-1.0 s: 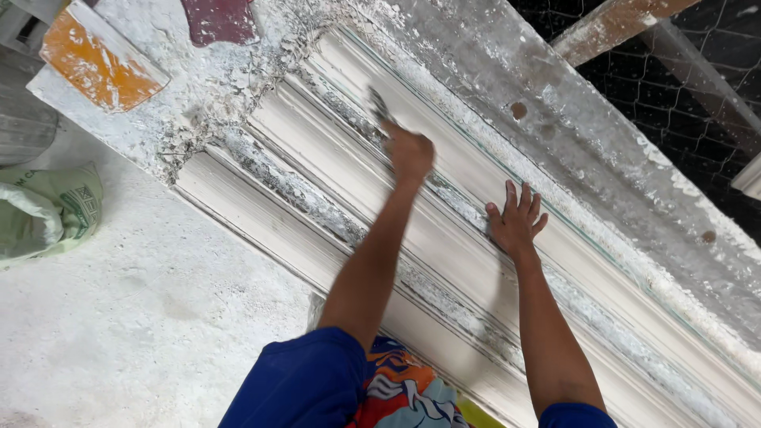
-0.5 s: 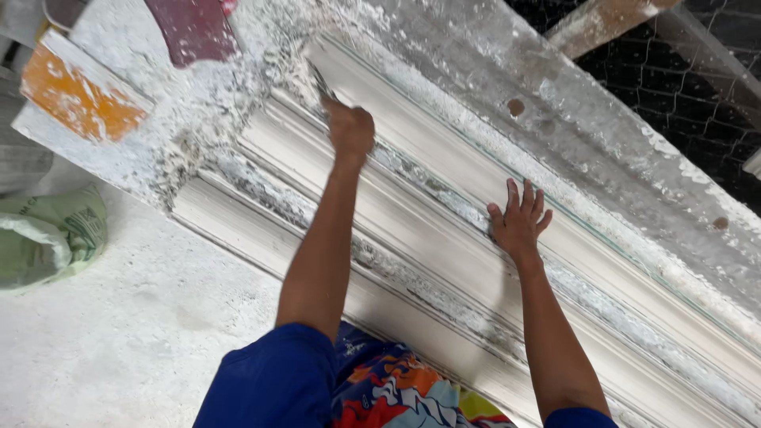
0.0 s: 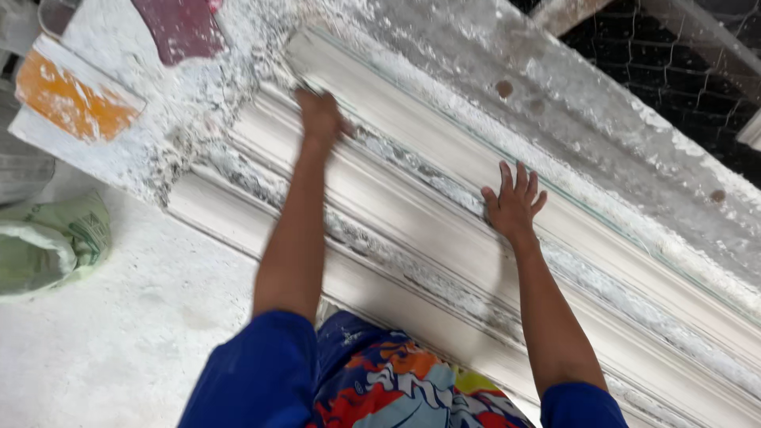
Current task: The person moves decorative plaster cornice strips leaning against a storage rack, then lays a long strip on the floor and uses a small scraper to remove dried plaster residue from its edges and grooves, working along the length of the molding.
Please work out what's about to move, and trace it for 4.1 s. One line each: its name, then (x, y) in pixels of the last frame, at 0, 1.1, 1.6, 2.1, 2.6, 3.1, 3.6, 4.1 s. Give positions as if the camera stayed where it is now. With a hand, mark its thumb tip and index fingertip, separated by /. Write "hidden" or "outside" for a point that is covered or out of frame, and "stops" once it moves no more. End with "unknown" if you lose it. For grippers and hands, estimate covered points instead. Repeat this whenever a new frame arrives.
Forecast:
small metal scraper: (304, 88) (381, 126) (416, 153) (443, 173) (491, 199) (570, 249) (634, 289) (760, 366)
left hand: (329, 86)/(316, 83) (341, 125)/(354, 129) (375, 150)/(385, 156) (410, 177)/(422, 179) (455, 201)/(472, 202) (540, 251)/(543, 252) (611, 291)/(609, 288) (745, 370)/(728, 359)
right hand: (482, 188)/(501, 165) (477, 266)/(526, 273) (472, 264)/(523, 272) (462, 260)/(515, 265) (558, 316)/(587, 320) (609, 330)/(625, 328) (599, 321)/(628, 324) outside/(700, 426)

